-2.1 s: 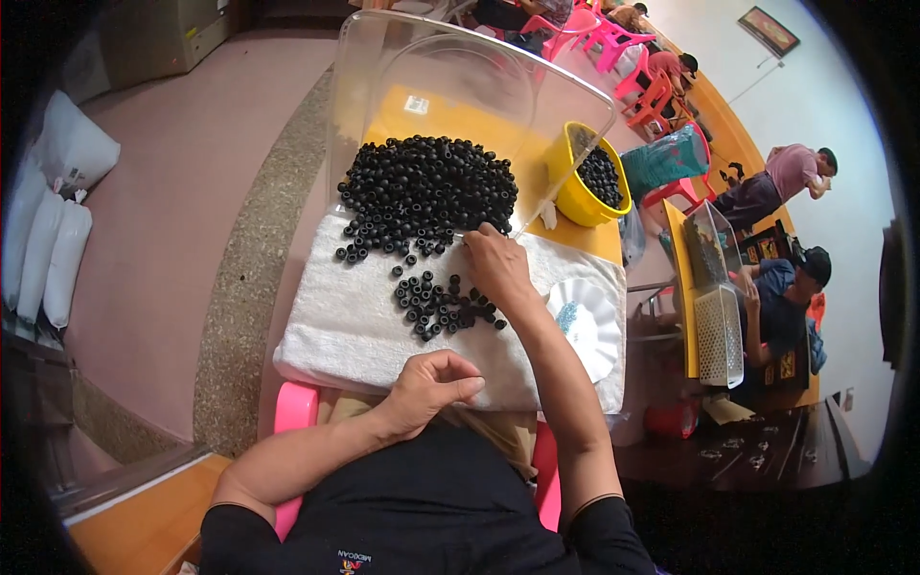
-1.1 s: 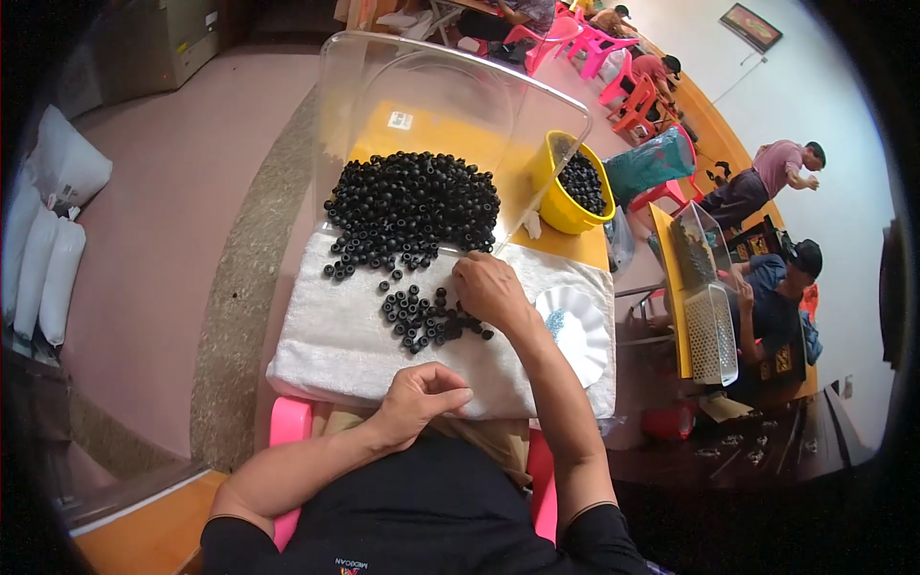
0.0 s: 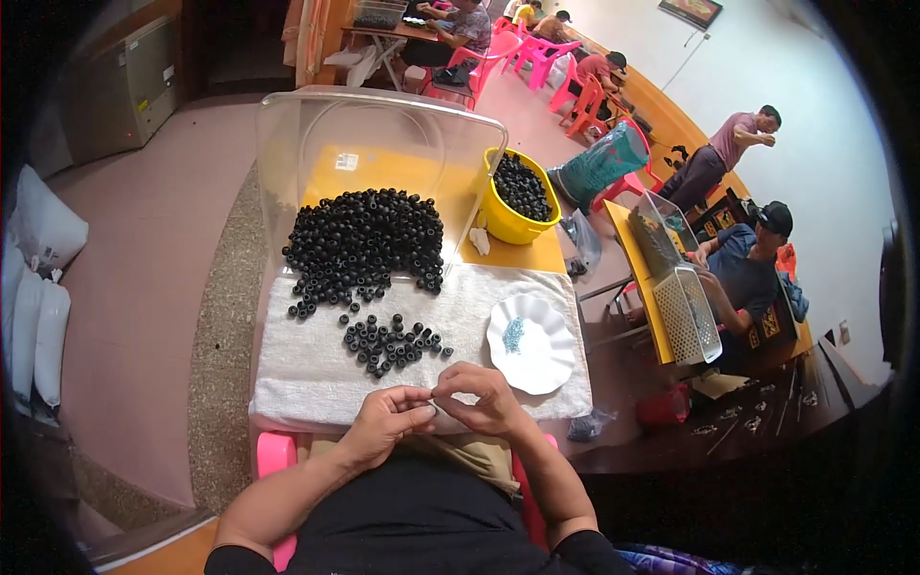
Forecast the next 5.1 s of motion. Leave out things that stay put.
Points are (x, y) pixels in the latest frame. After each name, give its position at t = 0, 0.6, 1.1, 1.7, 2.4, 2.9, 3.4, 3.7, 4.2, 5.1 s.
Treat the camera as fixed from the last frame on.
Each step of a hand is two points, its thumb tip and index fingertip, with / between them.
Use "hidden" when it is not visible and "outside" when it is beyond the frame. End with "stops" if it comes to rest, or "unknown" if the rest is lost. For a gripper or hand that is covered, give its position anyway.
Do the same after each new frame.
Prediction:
black bead: (433, 398) (434, 407) (444, 419) (439, 417) (431, 399) (428, 400) (429, 397) (475, 352) hidden hidden
right hand: (443, 400)/(439, 392) (442, 408)/(438, 401) (452, 420)/(449, 417) (449, 421)/(444, 416) (434, 413)/(434, 392) (432, 412)/(432, 391) (433, 415)/(434, 392) (475, 361)/(476, 342) (521, 253)/(521, 245) (403, 324)/(402, 314)

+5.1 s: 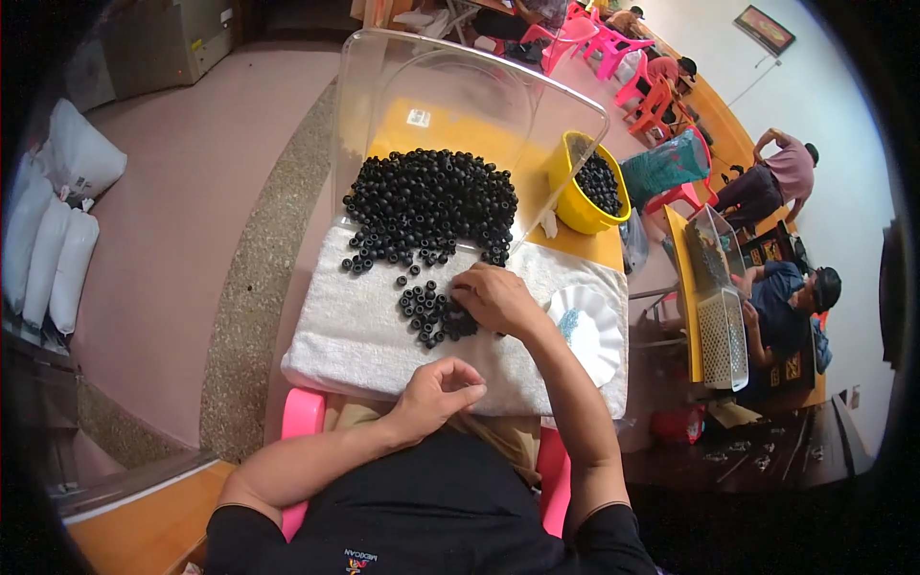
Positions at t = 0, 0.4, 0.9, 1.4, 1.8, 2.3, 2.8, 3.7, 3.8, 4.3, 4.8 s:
black bead: hidden (465, 300) (476, 373) (473, 376) (477, 382) (476, 384) (475, 384) (487, 413) (487, 414) (480, 389) (482, 381)
left hand: (482, 391)/(480, 383) (477, 382)/(475, 374) (466, 368)/(468, 365) (464, 373)/(468, 366) (469, 382)/(474, 376) (469, 382)/(474, 378) (469, 382)/(473, 377) (483, 409)/(481, 403) (483, 411)/(481, 404) (473, 392)/(471, 390) (474, 382)/(475, 378)
right hand: (461, 295)/(460, 284) (470, 312)/(469, 298) (472, 385)/(479, 370) (518, 377)/(523, 362) (574, 350)/(578, 338) (578, 349)/(577, 340) (578, 354)/(582, 337) (493, 417)/(494, 409) (491, 421)/(492, 413) (480, 405)/(484, 387) (478, 394)/(483, 379)

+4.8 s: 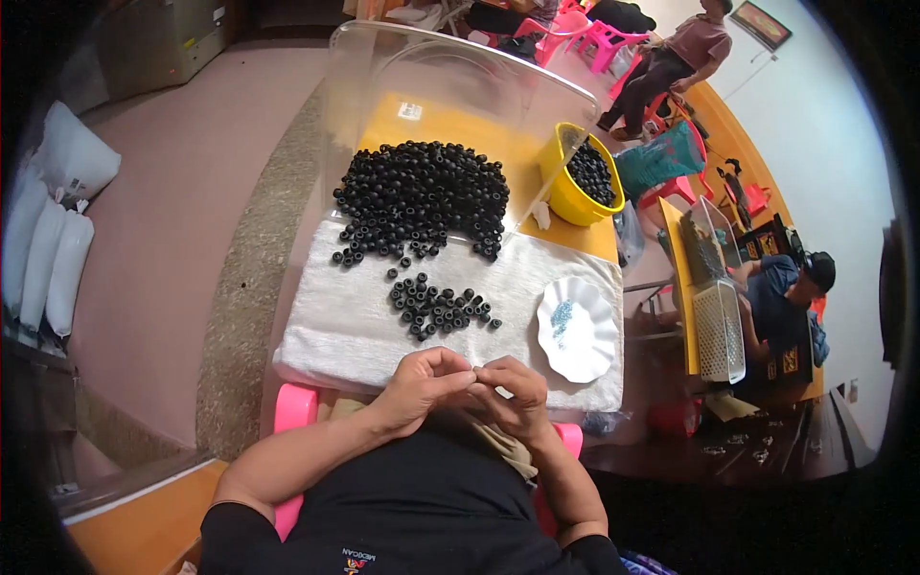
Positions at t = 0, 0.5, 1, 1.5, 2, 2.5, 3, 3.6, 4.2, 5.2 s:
black bead: hidden hidden hidden hidden (474, 252) (470, 355) (472, 366) (482, 362) (488, 385) (478, 379)
left hand: (468, 375)/(468, 371) (468, 373)/(466, 368) (472, 375)/(470, 370) (471, 376)/(470, 372) (470, 374)/(467, 371) (469, 373)/(475, 359) (475, 379)/(483, 369) (479, 379)/(485, 370) (480, 389)/(480, 377) (474, 380)/(466, 377)
right hand: (472, 387)/(476, 372) (456, 255)/(447, 239) (461, 259)/(463, 254) (462, 264)/(467, 258) (477, 266)/(477, 256) (474, 357)/(475, 350) (479, 371)/(475, 361) (489, 362)/(489, 359) (495, 390)/(492, 383) (474, 392)/(480, 374)

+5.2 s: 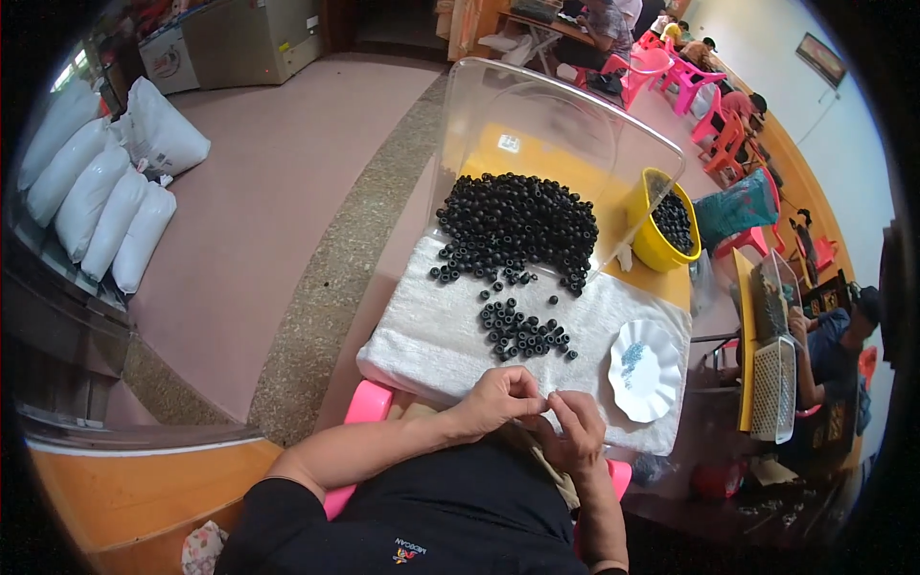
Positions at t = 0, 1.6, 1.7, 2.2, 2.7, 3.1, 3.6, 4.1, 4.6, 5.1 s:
black bead: (552, 299) (552, 299) (552, 299) (550, 299) (546, 373) (549, 397) (545, 397) (545, 399) (546, 405) (547, 408)
left hand: (544, 403)/(536, 400) (544, 410)/(547, 403) (543, 415)/(547, 407) (544, 417)/(549, 409) (535, 381)/(535, 375) (538, 396)/(537, 385) (534, 398)/(533, 385) (531, 399)/(531, 388) (534, 402)/(532, 391) (537, 411)/(535, 402)
right hand: (541, 415)/(551, 398) (675, 268)/(682, 259) (637, 296)/(639, 289) (555, 308)/(555, 300) (550, 384)/(552, 363) (544, 414)/(543, 389) (539, 410)/(546, 389) (541, 410)/(550, 395) (537, 414)/(549, 399) (636, 390)/(640, 378)

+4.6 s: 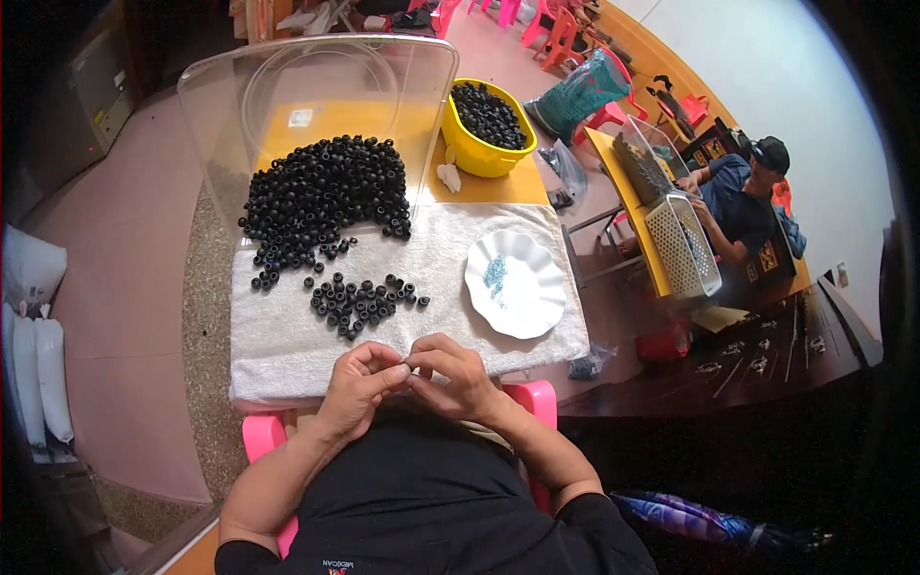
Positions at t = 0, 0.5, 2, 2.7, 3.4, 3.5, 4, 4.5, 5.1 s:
black bead: (410, 369) (414, 371) (424, 388) (420, 387) (402, 364) (404, 363) (396, 359) hidden hidden
black bead: hidden hidden hidden hidden hidden hidden (368, 265) (394, 339) (401, 346)
left hand: (402, 369)/(396, 358) (410, 376)/(405, 367) (417, 384)/(415, 374) (420, 387)/(420, 380) (402, 360)/(399, 354) (404, 362)/(401, 356) (401, 358)/(398, 348) (402, 363)/(407, 342) (414, 375)/(416, 354)
right hand: (412, 379)/(413, 360) (517, 306)/(516, 293) (436, 392)/(435, 383) (432, 391)/(428, 381) (368, 248)/(360, 237) (368, 243)/(357, 236) (377, 273)/(371, 265) (402, 340)/(401, 330) (409, 352)/(409, 345)

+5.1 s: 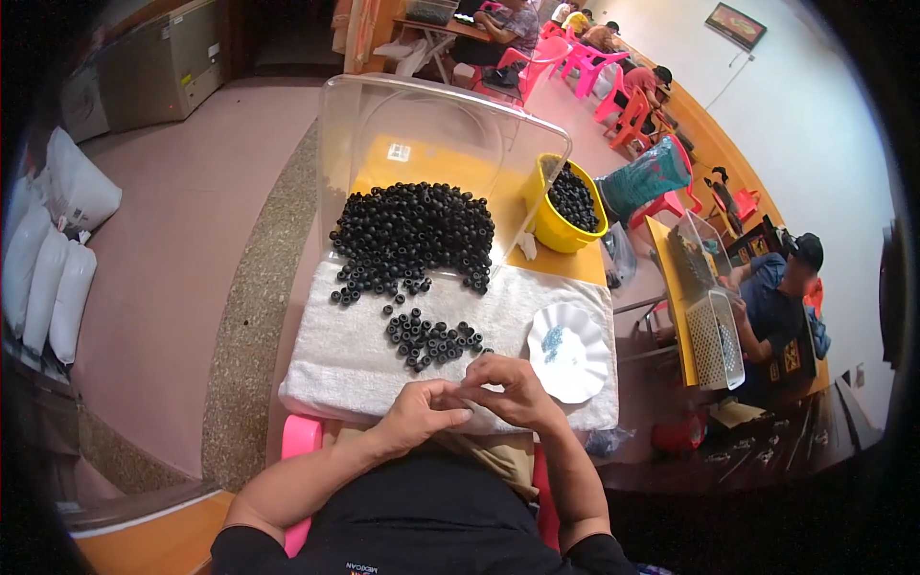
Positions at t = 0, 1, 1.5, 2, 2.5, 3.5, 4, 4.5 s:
black bead: (463, 387) (472, 411) (463, 397) (463, 396) (463, 396) hidden hidden hidden
left hand: (466, 415)/(471, 397) (468, 419)/(466, 406) (459, 400)/(453, 396) (458, 403)/(451, 395) (463, 406)/(457, 401) (464, 406)/(462, 402) stops
right hand: (468, 393)/(470, 387) (479, 419)/(477, 413) (470, 406)/(467, 392) (466, 407)/(471, 386) (466, 412)/(470, 393) (562, 251)/(566, 240) (441, 301)/(436, 281) (437, 299)/(434, 285)

